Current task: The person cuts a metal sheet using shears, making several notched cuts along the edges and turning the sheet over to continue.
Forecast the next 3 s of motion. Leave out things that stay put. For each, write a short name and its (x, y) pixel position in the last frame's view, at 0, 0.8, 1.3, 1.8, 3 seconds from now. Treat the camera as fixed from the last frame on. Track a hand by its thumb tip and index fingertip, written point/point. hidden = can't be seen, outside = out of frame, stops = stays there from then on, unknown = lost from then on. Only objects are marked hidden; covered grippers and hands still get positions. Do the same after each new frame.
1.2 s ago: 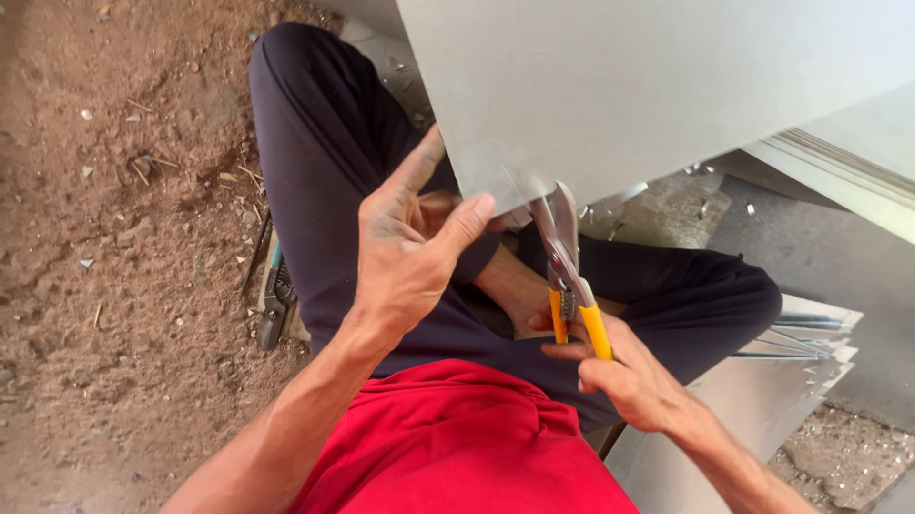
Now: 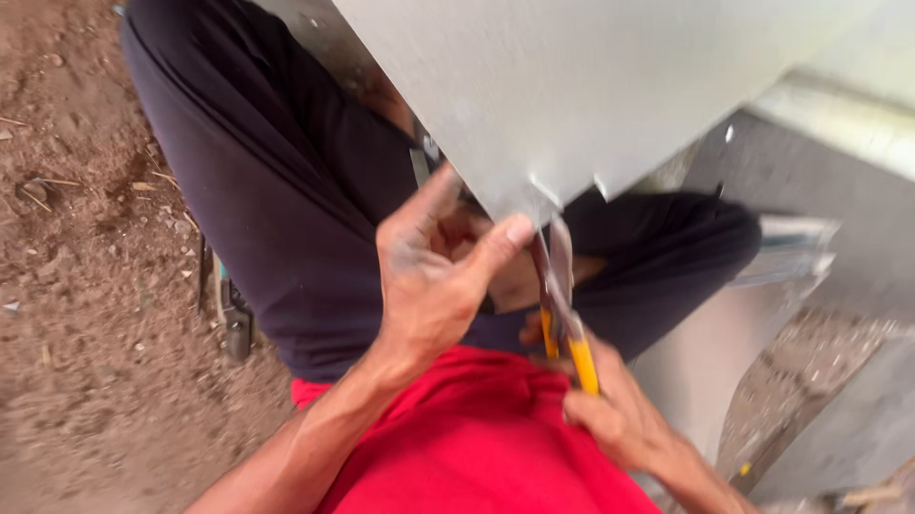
large notched metal sheet: (586, 71) (604, 85) (599, 59) (546, 18) (572, 114)
yellow-handled metal shears: (562, 303) (568, 273) (573, 358) (575, 351) (615, 334)
left hand: (523, 223)/(495, 145) (556, 242)/(539, 215) (559, 217)/(556, 134) (504, 198)/(517, 170) (647, 279)/(650, 280)
right hand: (571, 398)/(534, 316) (567, 352)/(562, 343) (571, 423)/(563, 407) (570, 419)/(562, 393) (582, 418)/(564, 372)

